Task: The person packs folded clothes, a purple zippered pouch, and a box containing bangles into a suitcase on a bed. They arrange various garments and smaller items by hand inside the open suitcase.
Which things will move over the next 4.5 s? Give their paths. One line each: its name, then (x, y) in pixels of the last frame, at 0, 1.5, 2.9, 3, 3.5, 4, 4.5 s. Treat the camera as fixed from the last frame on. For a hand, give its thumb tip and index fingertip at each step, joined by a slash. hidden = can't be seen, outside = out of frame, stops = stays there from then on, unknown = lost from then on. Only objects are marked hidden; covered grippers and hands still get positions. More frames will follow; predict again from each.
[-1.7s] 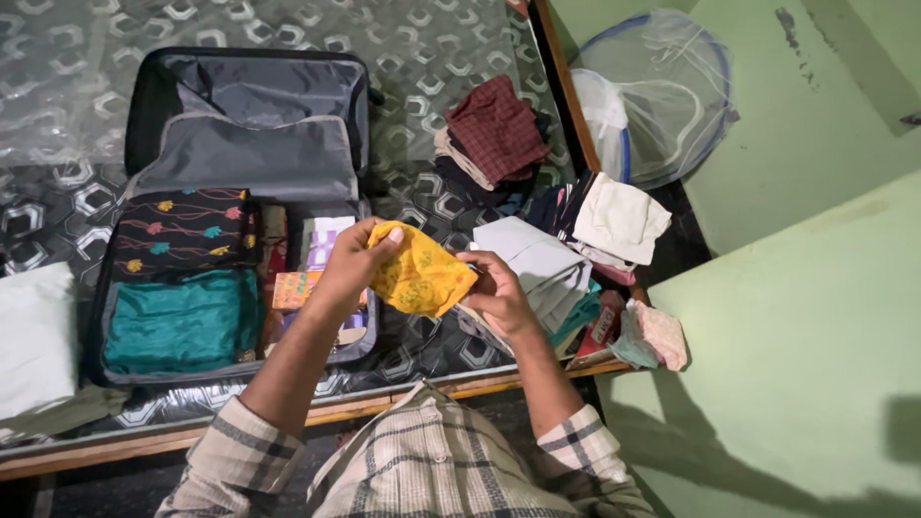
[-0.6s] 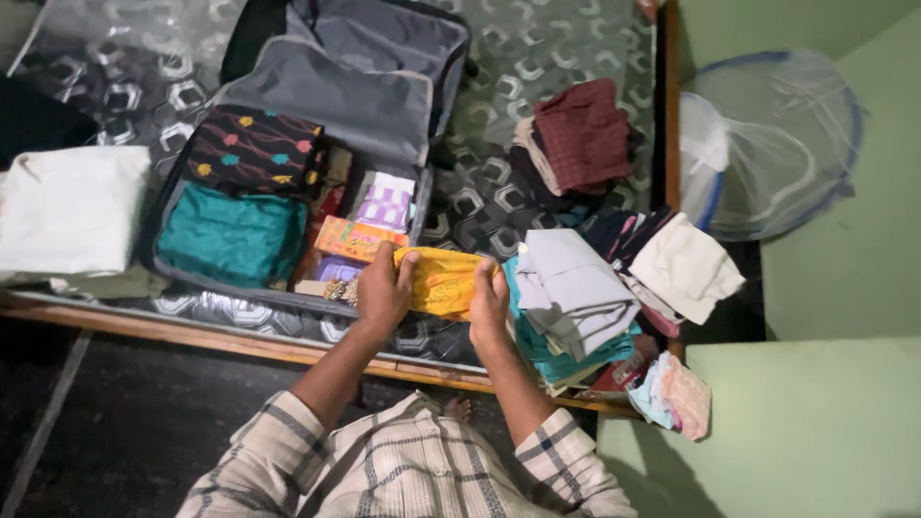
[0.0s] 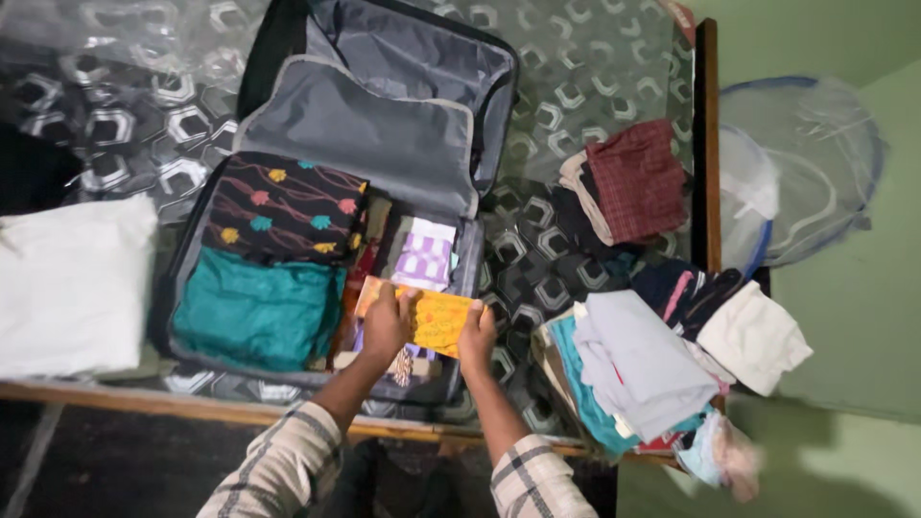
yellow patterned cloth: (436, 321) (427, 266) (428, 281) stops
pink patterned cloth: (738, 460) (738, 460) (738, 460) (738, 460) (738, 460) (704, 458) (700, 455)
left hand: (412, 293)/(401, 303) (419, 294)/(422, 263) (432, 393)/(432, 370) (450, 399)/(448, 377) (513, 437)/(509, 416) (595, 477)/(587, 457) (554, 469)/(548, 451)
right hand: (477, 302)/(469, 307) (422, 292)/(447, 265) (500, 411)/(515, 393) (525, 423)/(538, 410) (658, 466)/(655, 462) (698, 474)/(690, 473) (693, 461)/(695, 477)

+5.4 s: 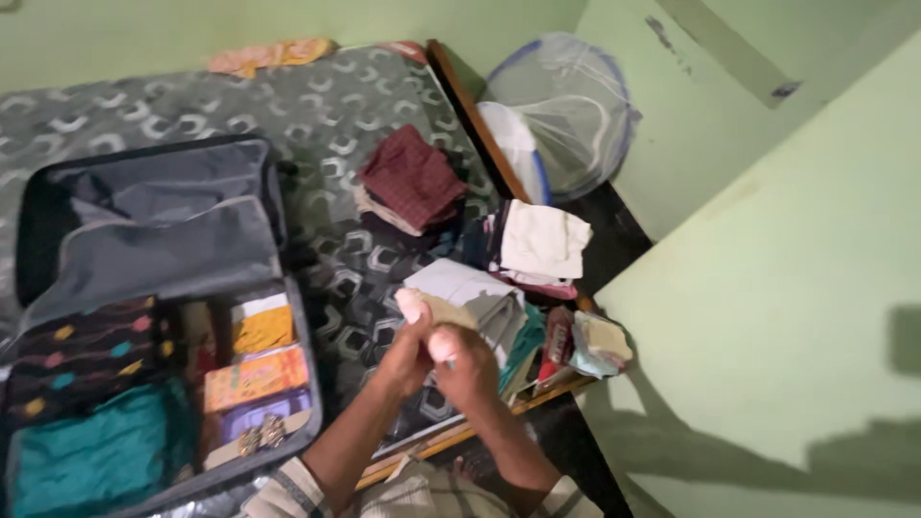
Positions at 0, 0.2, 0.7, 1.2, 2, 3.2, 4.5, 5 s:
pink patterned cloth: (436, 319) (377, 332) (332, 370) (358, 333) (364, 341) (282, 372) (261, 376) (282, 369)
left hand: (423, 311)/(443, 311) (367, 325)/(391, 326) (312, 353)/(337, 341) (368, 377)/(356, 319) (373, 362)/(353, 319) (279, 351)/(305, 343) (237, 340)/(272, 330) (309, 360)/(305, 332)
right hand: (435, 349)/(437, 326) (379, 395)/(382, 356) (398, 345)/(378, 339) (382, 354)/(382, 317) (374, 357)/(381, 320) (334, 372)/(344, 320) (380, 386)/(355, 394) (297, 382)/(293, 317)

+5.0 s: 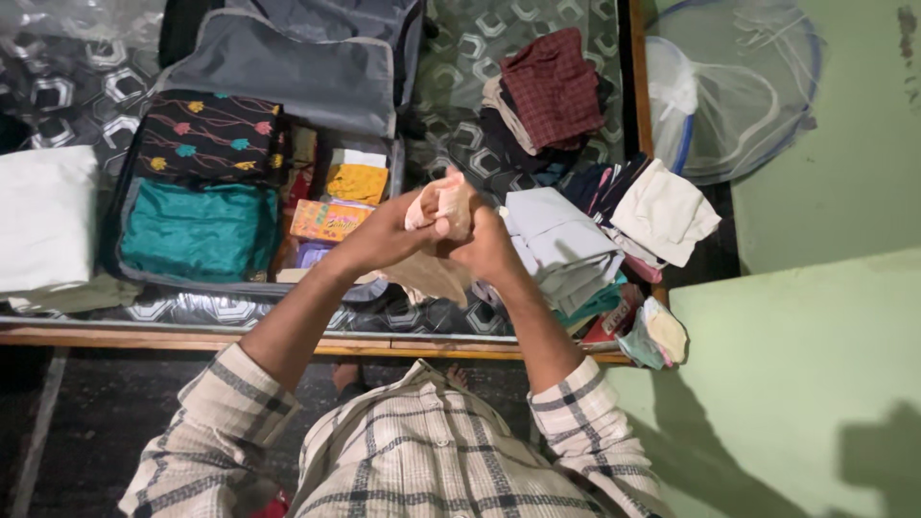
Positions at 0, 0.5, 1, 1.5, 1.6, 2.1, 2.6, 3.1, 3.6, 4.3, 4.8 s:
pink patterned cloth: (437, 230) (461, 221) (444, 262) (437, 236) (429, 245) (418, 239) (392, 206) (411, 248) (423, 264) (393, 241) (381, 220)
left hand: (444, 232)/(446, 204) (437, 246)/(438, 222) (457, 236)/(447, 208) (435, 254)/(438, 212) (431, 254)/(436, 209) (409, 216)/(435, 210) (359, 191)/(387, 176) (375, 210)/(406, 213) (372, 223)/(418, 231) (388, 254)/(385, 241) (356, 231)/(356, 221)
right hand: (427, 247)/(446, 185) (474, 240)/(474, 187) (466, 239)/(466, 202) (458, 208)/(456, 194) (457, 206)/(452, 190) (441, 187)/(437, 173) (431, 248)/(404, 228) (447, 249)/(441, 196) (442, 262)/(439, 236) (430, 259)/(421, 244) (407, 219)/(406, 213)

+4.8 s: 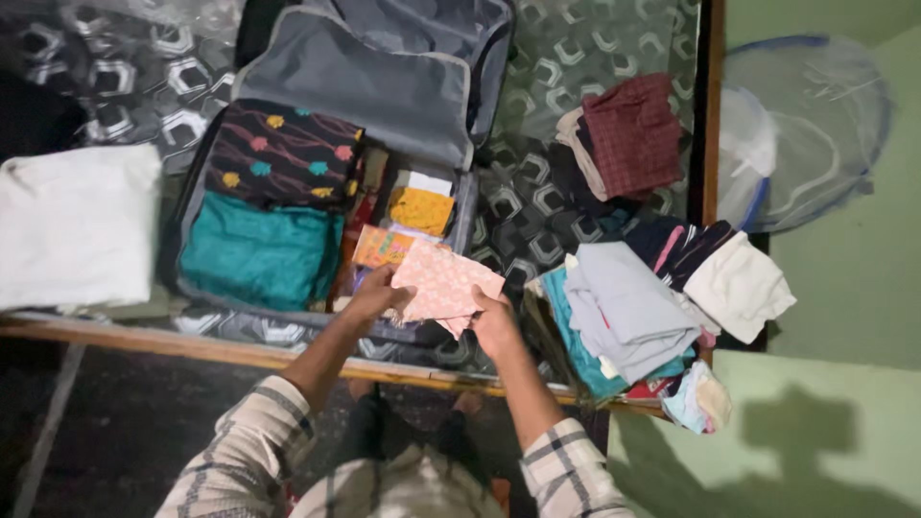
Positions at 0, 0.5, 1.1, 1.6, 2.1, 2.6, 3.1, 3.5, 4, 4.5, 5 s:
pink patterned cloth: (445, 285) (421, 222) (417, 206) (412, 207) (411, 216) stops
cream cloth: (712, 399) (712, 399) (712, 399) (712, 399) (712, 399) (712, 399) (712, 399) (703, 414) (710, 411) (776, 411) (631, 371)
lime green cloth: hidden hidden hidden hidden hidden hidden hidden hidden hidden (730, 391) (605, 365)
left hand: (413, 290)/(412, 275) (388, 230)/(387, 222) (405, 230)/(410, 196) (410, 236)/(400, 203) (413, 308)/(408, 279) (468, 379)/(464, 366) (504, 398)/(498, 390) (510, 415)/(501, 402) (501, 421)/(494, 410) (572, 401)/(564, 384) (614, 414)/(610, 364)
right hand: (473, 289)/(469, 277) (442, 226)/(444, 219) (420, 231)/(432, 199) (412, 237)/(428, 203) (437, 313)/(449, 291) (525, 386)/(523, 379) (651, 420)/(656, 416) (658, 411)/(685, 406) (689, 421)/(704, 411) (756, 415)/(753, 402) (619, 384)/(598, 381)

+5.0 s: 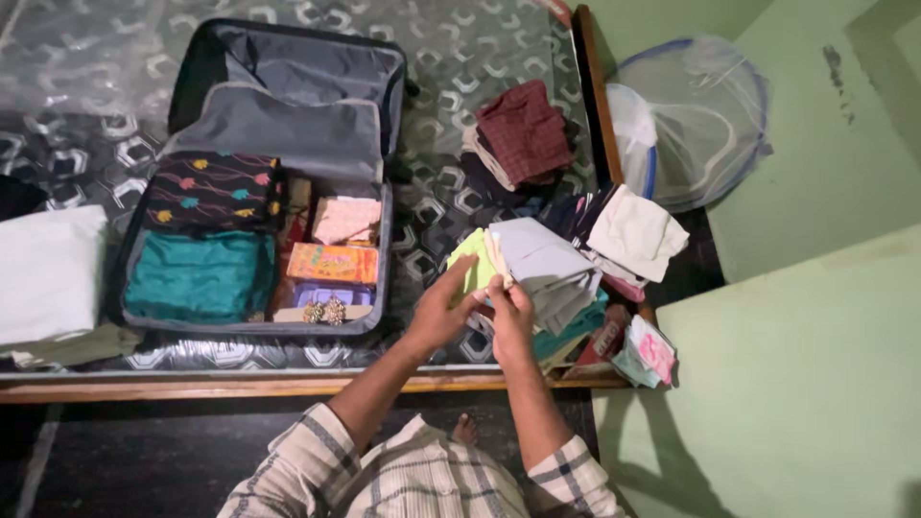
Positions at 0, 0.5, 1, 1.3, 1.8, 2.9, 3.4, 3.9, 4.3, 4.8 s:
cream cloth: (497, 259) (524, 280) (589, 287) (608, 300) (578, 276) (448, 289) (442, 306) (446, 306) (453, 275) (438, 297)
lime green cloth: (472, 259) (477, 270) (512, 274) (531, 263) stops
left hand: (485, 293)/(472, 254) (472, 277)/(476, 267) (501, 272)/(499, 259) (519, 263)/(517, 254) (548, 295)/(542, 271) (428, 280)/(439, 257) (435, 299)/(439, 281) (411, 296)/(422, 277) (456, 311)/(452, 276) (390, 278)/(414, 284)
right hand: (496, 278)/(485, 285) (551, 286)/(535, 279) (635, 292)/(618, 285) (651, 305)/(630, 299) (606, 289)/(588, 281) (471, 293)/(462, 280) (469, 299)/(466, 290) (488, 299)/(476, 290) (462, 310)/(449, 284) (471, 289)/(444, 280)

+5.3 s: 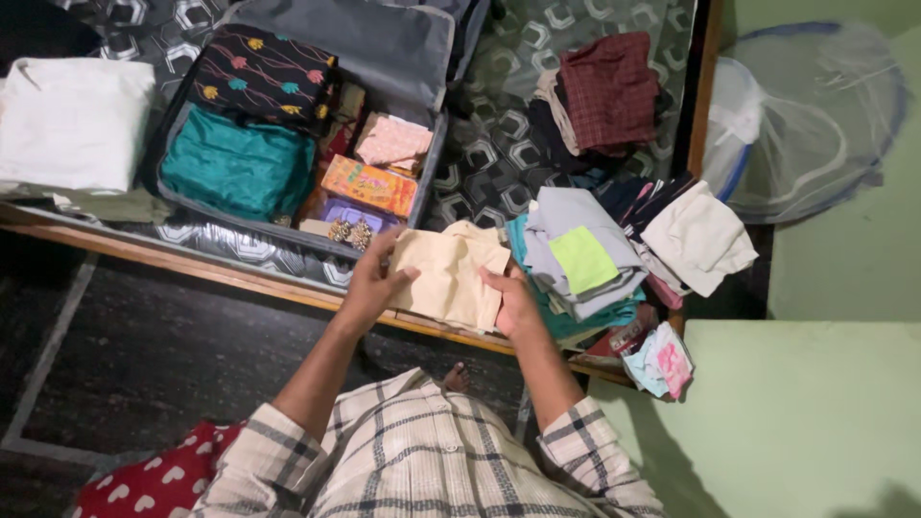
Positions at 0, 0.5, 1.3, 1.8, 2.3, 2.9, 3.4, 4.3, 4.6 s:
cream cloth: (448, 276) (423, 238) (407, 183) (404, 175) (403, 177) (394, 171) stops
lime green cloth: (583, 260) (583, 260) (583, 260) (583, 260) (583, 260) (583, 260) (583, 260) (613, 276) (612, 249)
left hand: (418, 273)/(407, 232) (385, 245)/(386, 199) (371, 181)/(381, 150) (384, 195)/(394, 167) (386, 195)/(398, 164) (382, 200)/(387, 162) (432, 257)/(424, 241) (486, 285)/(478, 268) (495, 279)/(488, 265)
right hand: (482, 271)/(482, 249) (440, 231)/(447, 213) (429, 177)/(432, 160) (402, 186)/(404, 155) (404, 197)/(410, 164) (409, 187)/(407, 158) (446, 237)/(451, 226) (573, 285)/(588, 270) (598, 264)/(605, 255)

